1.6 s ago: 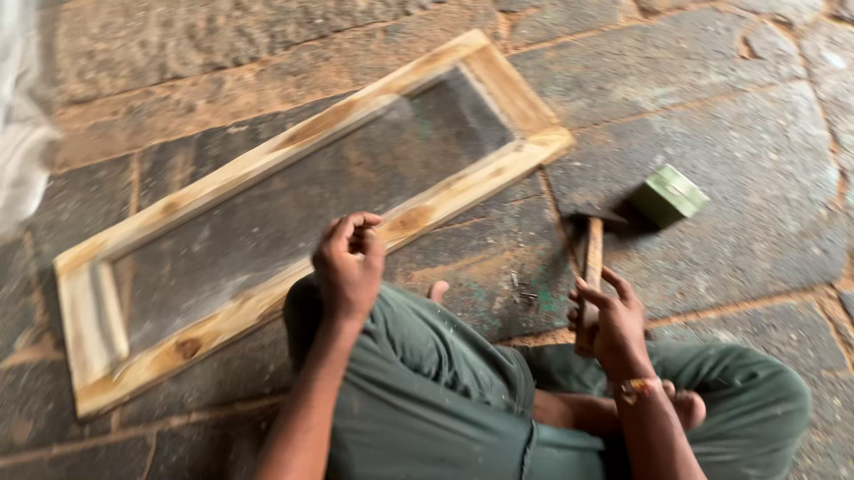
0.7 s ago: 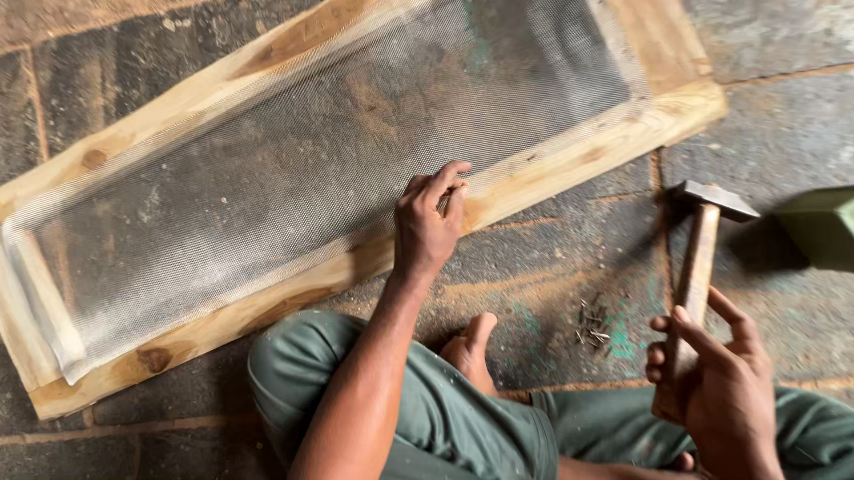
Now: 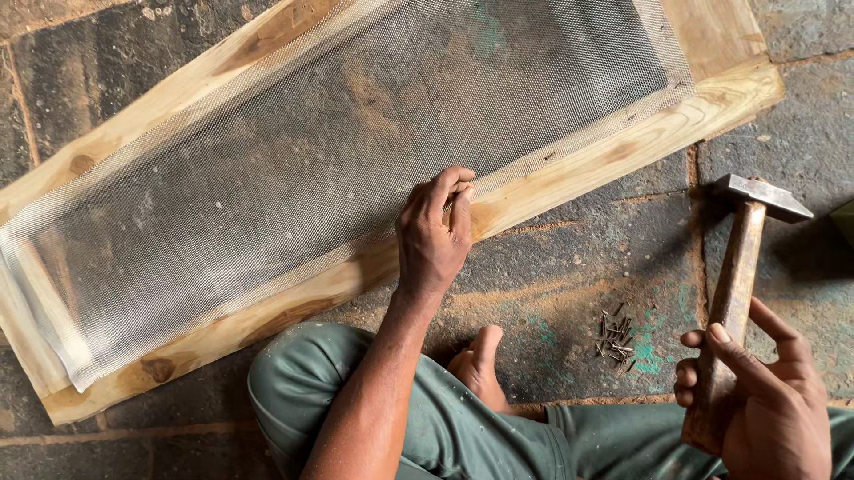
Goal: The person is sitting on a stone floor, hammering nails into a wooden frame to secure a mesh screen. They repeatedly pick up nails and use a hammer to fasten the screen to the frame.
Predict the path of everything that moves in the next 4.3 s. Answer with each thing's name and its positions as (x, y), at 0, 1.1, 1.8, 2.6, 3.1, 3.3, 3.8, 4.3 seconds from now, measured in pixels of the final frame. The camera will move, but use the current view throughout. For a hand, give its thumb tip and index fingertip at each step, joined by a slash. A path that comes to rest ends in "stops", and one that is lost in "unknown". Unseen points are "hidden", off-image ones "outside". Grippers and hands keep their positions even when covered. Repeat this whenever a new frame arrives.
wooden-handled hammer: (735, 283) (542, 252) (543, 241) (539, 234) (530, 236) (528, 239) (520, 249) (519, 255)
left hand: (466, 190)/(466, 172) (465, 187)/(461, 169) (472, 184)/(463, 167) (449, 191)/(441, 163) (431, 198)/(420, 164) (430, 198)/(413, 162) (432, 192)/(406, 158) (432, 192)/(407, 156)
right hand: (722, 337)/(751, 299) (573, 337)/(580, 298) (566, 321)/(566, 276) (566, 314)/(566, 273) (561, 312)/(571, 268) (552, 313)/(568, 271) (553, 310)/(546, 283) (550, 312)/(543, 275)

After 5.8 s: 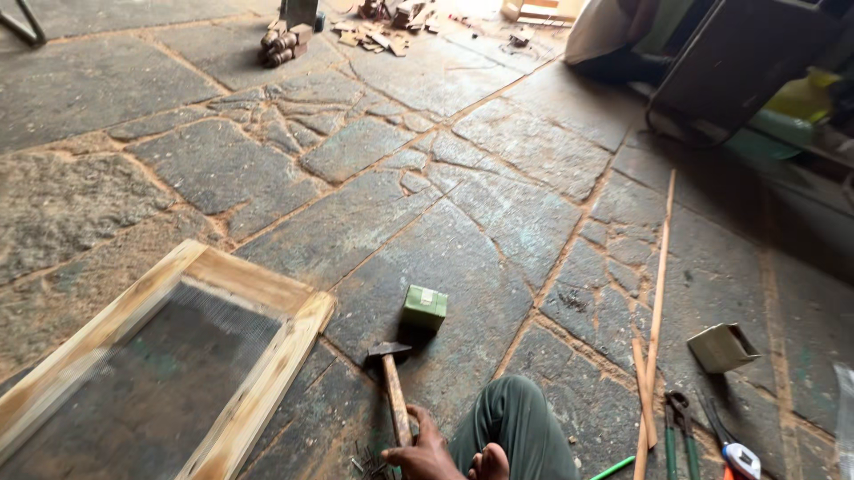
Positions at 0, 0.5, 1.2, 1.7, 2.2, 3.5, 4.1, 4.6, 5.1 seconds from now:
wooden-handled hammer: (396, 400) (400, 399) (406, 400) (429, 398) (424, 406) (449, 406) (452, 406) (449, 406) (421, 381)
right hand: (387, 452)/(409, 407) (389, 448)/(410, 405) (410, 450)/(416, 410) (442, 431)/(431, 391) (433, 443)/(422, 399) (462, 447)/(453, 399) (461, 446)/(455, 399) (459, 444)/(455, 398) (429, 423)/(426, 370)

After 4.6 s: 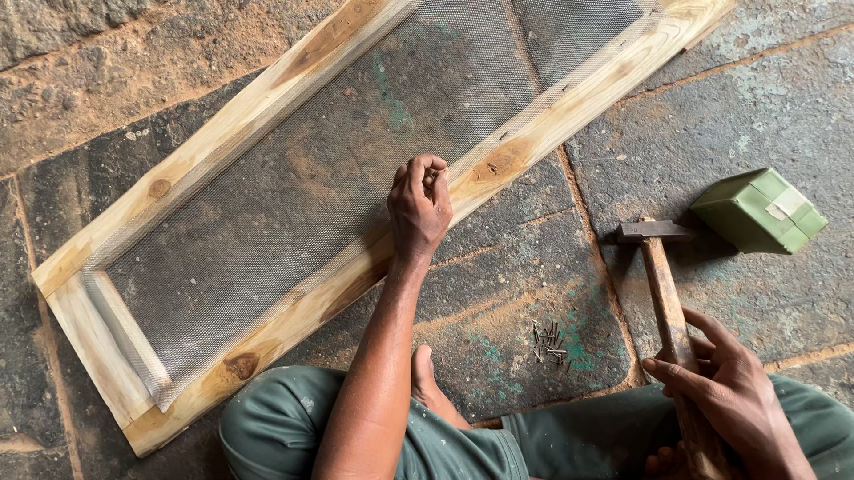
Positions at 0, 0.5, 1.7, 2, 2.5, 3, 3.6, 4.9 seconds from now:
wooden-handled hammer: (669, 320) (668, 289) (504, 203) (502, 203) (512, 195) (494, 196) (526, 192) (661, 271)
small metal nail: (438, 175) (444, 171) (451, 166) (452, 164) hidden hidden hidden hidden
left hand: (440, 170)/(440, 167) (448, 171)/(444, 167) (454, 169)/(442, 155) (454, 168)/(438, 150) (428, 172)/(409, 143) (426, 165)/(409, 141) (420, 163)/(404, 143) (462, 169)/(462, 150)
right hand: (654, 366)/(681, 315) (646, 340)/(684, 279) (511, 273)/(519, 218) (514, 272)/(521, 216) (514, 264)/(526, 214) (513, 269)/(511, 218) (521, 260)/(532, 209) (644, 301)/(677, 252)

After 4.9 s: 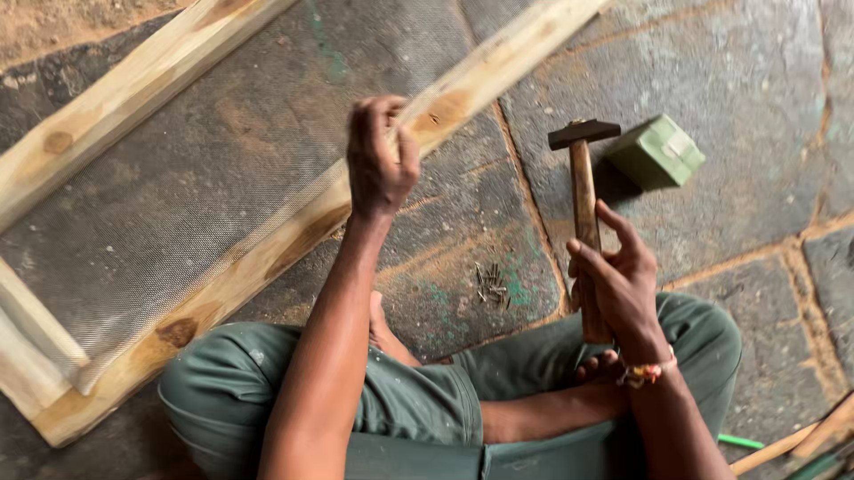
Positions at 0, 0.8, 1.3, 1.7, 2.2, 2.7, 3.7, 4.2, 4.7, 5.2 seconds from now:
wooden-handled hammer: (586, 220) (578, 221) (587, 220) (596, 222) (602, 225) (602, 224) (396, 197) (396, 196) (402, 181) (409, 190)
small metal nail: hidden hidden (333, 163) (343, 168) (346, 173) (341, 171) (349, 168) hidden hidden hidden
left hand: (404, 128)/(404, 108) (464, 273)/(461, 270) (336, 165)/(332, 159) (342, 168)/(343, 161) (341, 170)/(344, 167) (340, 170)/(340, 164) (349, 171)/(337, 161) (342, 171)/(322, 146) (320, 167)/(299, 147) (320, 166)/(303, 147)
right hand: (573, 247)/(598, 202) (564, 236)/(583, 201) (572, 239)/(592, 205) (582, 245)/(608, 211) (588, 251)/(619, 213) (588, 251)/(618, 213) (418, 260)/(412, 206) (425, 259)/(415, 204) (422, 249)/(412, 200) (420, 253)/(416, 206)

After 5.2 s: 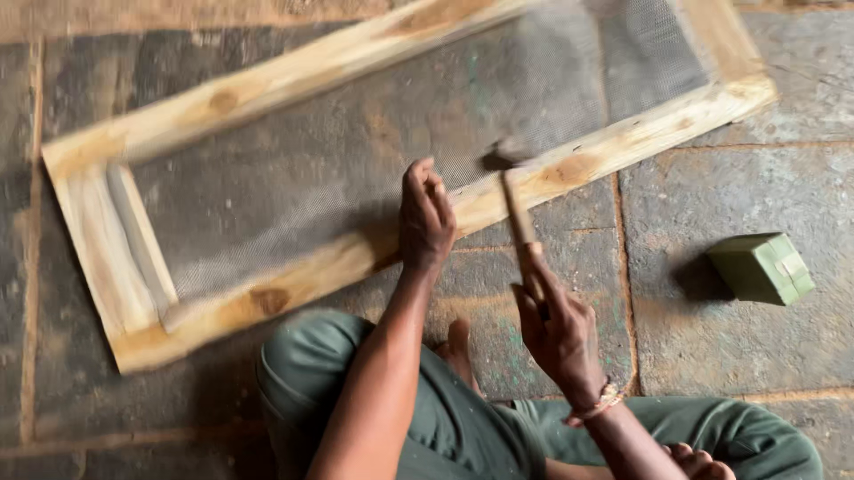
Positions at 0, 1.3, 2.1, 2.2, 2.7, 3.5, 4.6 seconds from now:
wooden-handled hammer: (520, 227) (507, 234) (670, 334) (667, 336) (667, 332) (660, 337) (655, 333)
wooden frame with mesh screen: (416, 136) (416, 136) (416, 136) (416, 126) (447, 108) (503, 86) (503, 86)
left hand: (435, 182)/(427, 161) (430, 185)/(419, 163) (82, 227)/(68, 248) (85, 258)/(61, 284) (174, 252)/(156, 266) (518, 325)/(513, 328) (528, 306)/(538, 302)
right hand: (511, 287)/(524, 243) (506, 287)/(511, 247) (655, 345)/(668, 321) (659, 343)/(667, 321) (658, 338)/(664, 317) (653, 341)/(657, 320) (647, 334)/(652, 315)

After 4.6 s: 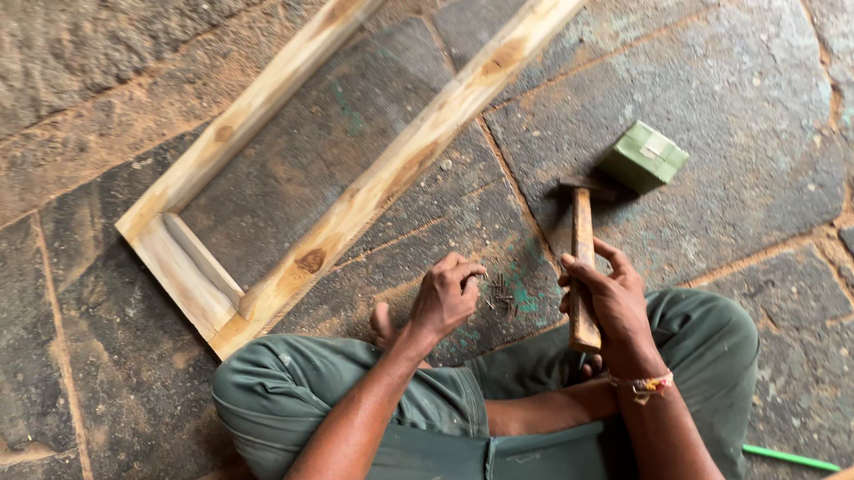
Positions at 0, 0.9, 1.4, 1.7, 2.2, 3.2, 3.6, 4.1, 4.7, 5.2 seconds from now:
wooden-handled hammer: (583, 256) (595, 269) (603, 277) (602, 277) (603, 277) (428, 190) (434, 176) (435, 186) (432, 184) (444, 200)
small metal nail: (482, 277) (397, 162) (392, 164) (389, 165) (389, 165) (399, 167) (394, 162) hidden hidden hidden
left hand: (470, 276)/(481, 270) (392, 163)/(396, 159) (392, 166)/(390, 161) (390, 166)/(385, 159) (391, 164)/(383, 163) (397, 167)/(388, 160) (398, 165)/(386, 158) (380, 175)/(363, 149) stops
right hand: (569, 260)/(581, 241) (582, 281)/(599, 260) (590, 287)/(612, 266) (588, 284)/(610, 265) (589, 285)/(609, 266) (447, 241)/(445, 190) (449, 238)/(451, 189) (452, 239)/(452, 194) (450, 237)/(451, 194) (454, 240)/(458, 191)

